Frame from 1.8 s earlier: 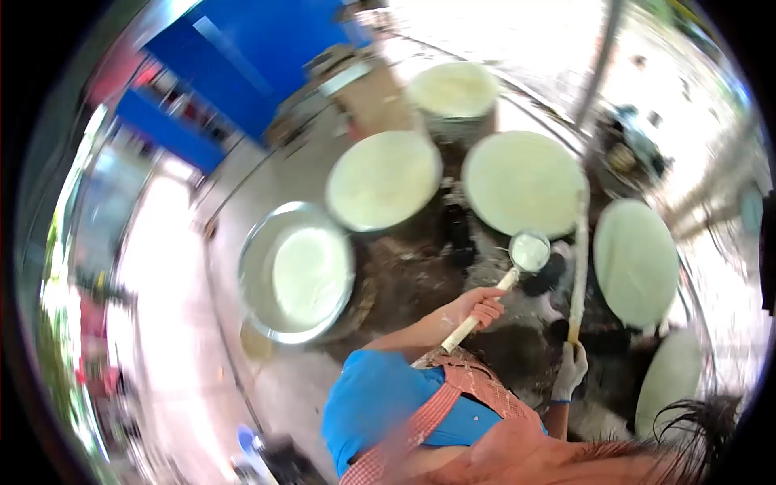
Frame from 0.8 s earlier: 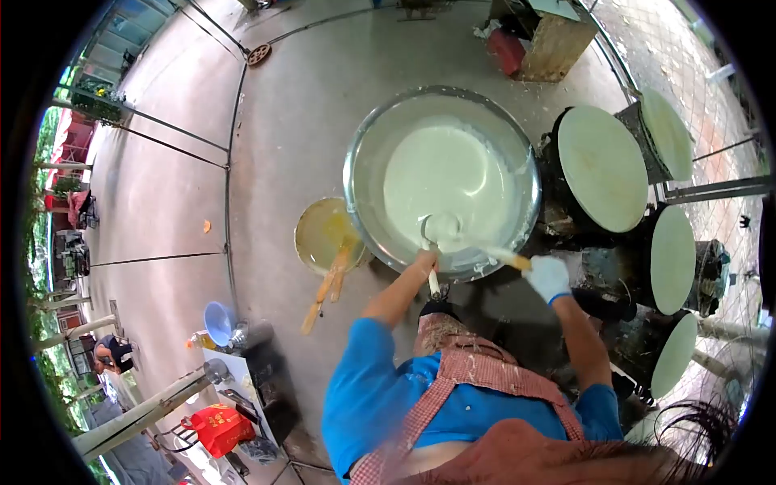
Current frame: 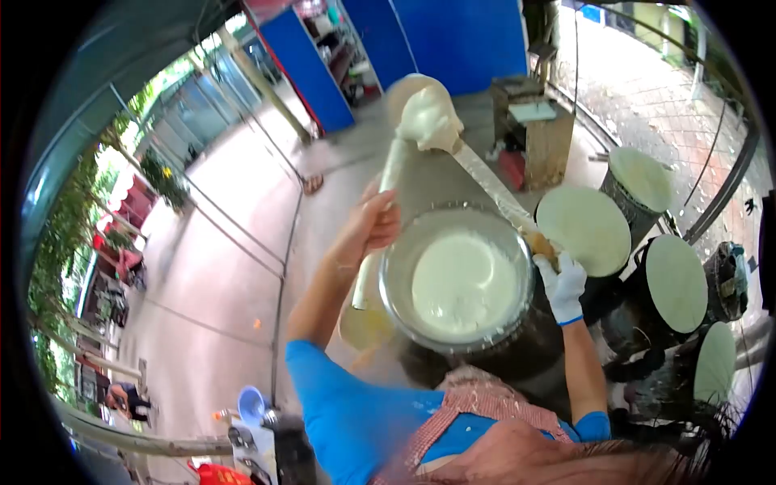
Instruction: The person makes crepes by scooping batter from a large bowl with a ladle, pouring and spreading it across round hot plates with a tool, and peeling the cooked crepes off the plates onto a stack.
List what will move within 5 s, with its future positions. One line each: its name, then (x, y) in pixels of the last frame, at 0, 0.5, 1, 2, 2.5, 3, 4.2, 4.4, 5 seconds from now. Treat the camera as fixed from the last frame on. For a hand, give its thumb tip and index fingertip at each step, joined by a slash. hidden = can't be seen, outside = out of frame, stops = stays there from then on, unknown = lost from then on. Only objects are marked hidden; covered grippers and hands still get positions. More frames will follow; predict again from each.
metal ladle with pale handle: (394, 164) (531, 246) (632, 463) hidden outside outside (643, 453) (637, 443) (643, 449)
long flat spreader with wooden handle: (497, 194) (565, 307) outside hidden hidden hidden hidden outside outside
left hand: (395, 196)/(395, 185) (510, 268)/(494, 282) (632, 458)/(629, 457) unknown
right hand: (538, 262)/(550, 249) (564, 378)/(568, 377) outside outside outside outside unknown

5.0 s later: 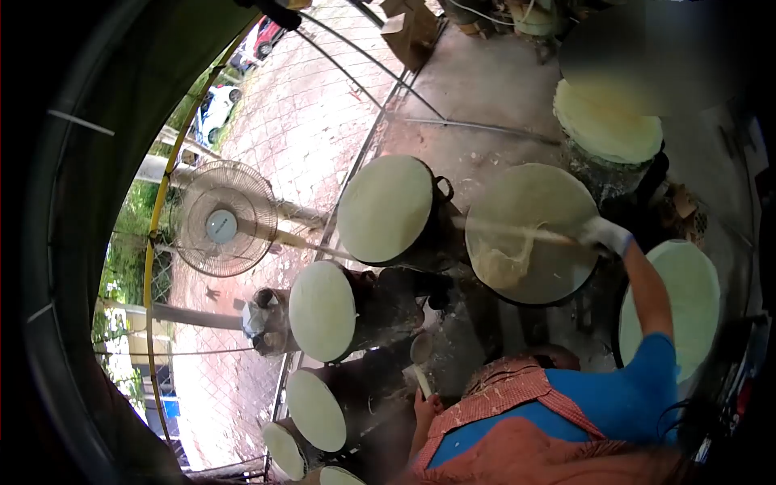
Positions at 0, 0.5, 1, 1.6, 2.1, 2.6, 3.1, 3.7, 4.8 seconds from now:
metal ladle with pale handle: (421, 373) (404, 371) (385, 388) (401, 387) (436, 368) (407, 367) (407, 359) (492, 304) (417, 484)
long flat spreader with wooden handle: (521, 232) (582, 320) (543, 310) (544, 301) (587, 241) (595, 264) (562, 270) (550, 316) (357, 438)
left hand: (436, 395)/(421, 379) (410, 391)/(406, 375) (382, 415)/(386, 403) (396, 412)/(396, 423) (435, 391)/(427, 400) (408, 384)/(402, 394) (405, 367)/(400, 378) (497, 303)/(495, 306) (424, 484)/outside
right hand: (583, 246)/(581, 246) (599, 379)/(599, 369) (532, 363)/(539, 357) (554, 348)/(560, 341) (591, 293)/(597, 285) (573, 322)/(570, 318) (580, 307)/(587, 307) (557, 358)/(564, 355) (382, 424)/(382, 414)

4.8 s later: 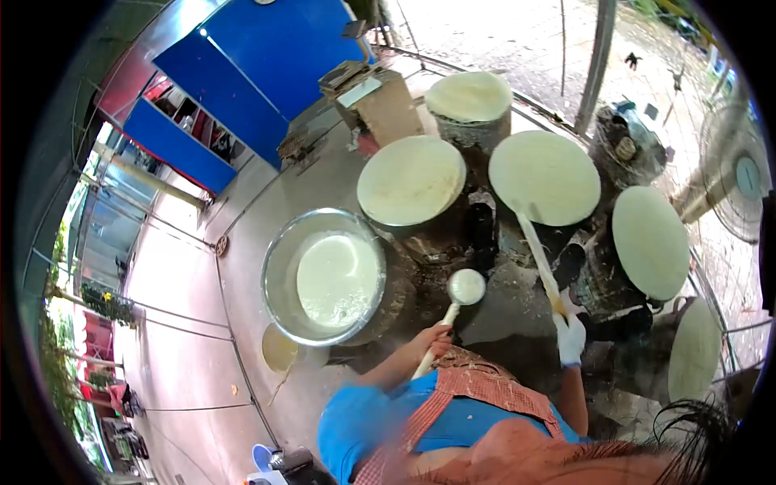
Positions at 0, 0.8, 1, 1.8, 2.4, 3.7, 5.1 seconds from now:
metal ladle with pale handle: (451, 315) (360, 308) (364, 319) (369, 282) (368, 275) (312, 304) (363, 228)
long flat spreader with wooden handle: (540, 261) (401, 232) (377, 232) (417, 17) (519, 95) (341, 289) (437, 241)
large round cooked crepe: (411, 179) (411, 179) (411, 179) (420, 74) (468, 95) stops
left hand: (451, 325)/(444, 333) (361, 319)/(361, 333) (365, 331)/(365, 346) (371, 296)/(374, 305) (379, 278)/(386, 276) (314, 303)/(316, 309) (359, 228)/(356, 236)
right hand: (559, 315)/(564, 311) (444, 255)/(453, 240) (416, 234)/(416, 219) (434, 38)/(439, 41) (511, 109)/(515, 117) (368, 292)/(376, 283) (493, 277)/(503, 268)

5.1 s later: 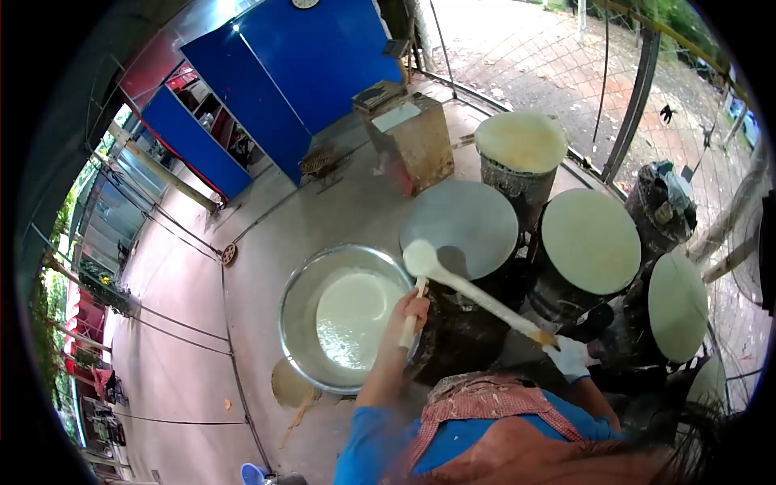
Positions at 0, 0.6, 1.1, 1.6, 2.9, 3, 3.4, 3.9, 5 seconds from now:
metal ladle with pale handle: (420, 289) (441, 205) (409, 233) (393, 285) (378, 340) (375, 344) (372, 363) (376, 372) (332, 382)
long flat spreader with wooden handle: (491, 306) (514, 217) (467, 205) (493, 225) (457, 230) (462, 186) (469, 213) (443, 215) (453, 279)
left hand: (414, 288)/(412, 297) (443, 226)/(437, 205) (405, 265)/(400, 243) (390, 314)/(384, 289) (400, 360)/(388, 355) (399, 363)/(390, 358) (395, 383)/(388, 379) (400, 392)/(388, 385) (340, 416)/(341, 423)
right hand: (546, 347)/(554, 338) (531, 256)/(532, 249) (488, 238)/(492, 237) (493, 256)/(493, 257) (503, 235)/(503, 237) (497, 215)/(497, 218) (496, 220)/(493, 222) (493, 221)/(497, 224) (468, 321)/(475, 317)

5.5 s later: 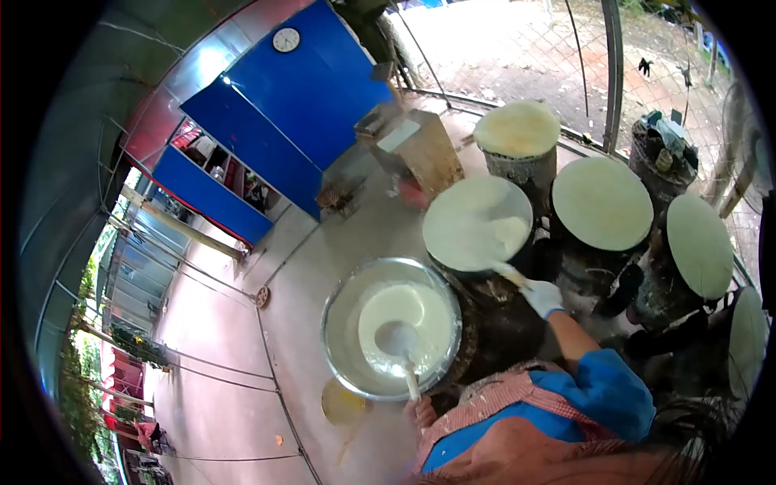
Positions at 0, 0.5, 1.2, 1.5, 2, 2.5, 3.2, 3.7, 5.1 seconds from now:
metal ladle with pale handle: (407, 369) (436, 344) (442, 343) (422, 349) (420, 326) (466, 251) (507, 299) (626, 409) (664, 399)
long flat spreader with wooden handle: (497, 264) (527, 217) (484, 228) (494, 236) (509, 221) (507, 250) (571, 292) outside hidden
left hand: (413, 397)/(415, 411) (442, 370)/(440, 382) (446, 362)/(444, 373) (424, 362)/(420, 373) (423, 335)/(420, 343) (472, 252)/(471, 257) (491, 314)/(493, 323) (618, 401)/(611, 402) (654, 389)/(649, 393)
right hand: (523, 287)/(527, 283) (543, 248)/(545, 247) (516, 248)/(519, 248) (521, 265)/(519, 261) (539, 236)/(545, 235) (537, 278)/(538, 268) (575, 357)/(587, 350) outside unknown

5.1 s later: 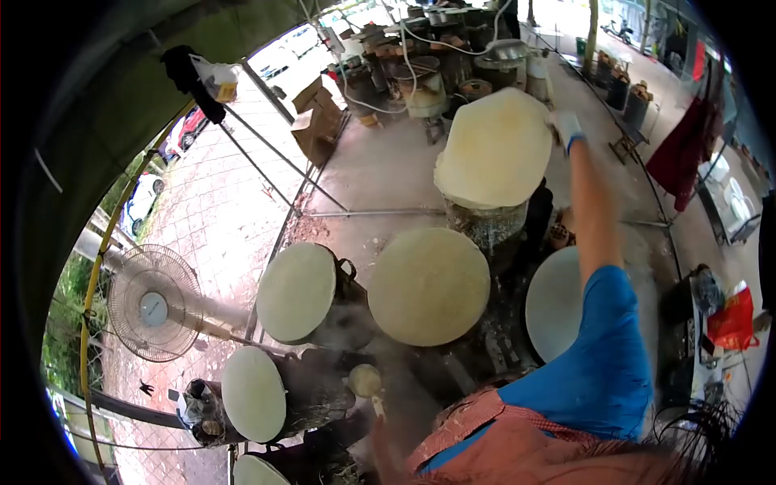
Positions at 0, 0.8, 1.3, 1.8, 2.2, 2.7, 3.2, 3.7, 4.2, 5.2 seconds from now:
metal ladle with pale handle: (375, 403) (387, 463) outside outside outside hidden hidden outside (582, 367) (549, 327)
long flat spreader with wooden handle: (540, 119) (460, 158) outside outside outside hidden outside outside (651, 368) (626, 311)
large round cooked crepe: (495, 148) (484, 171) stops
left hand: (371, 423)/(376, 429) (395, 474)/(397, 462) outside outside outside unknown
right hand: (546, 123)/(547, 130) (475, 192)/(483, 183) outside outside outside unknown

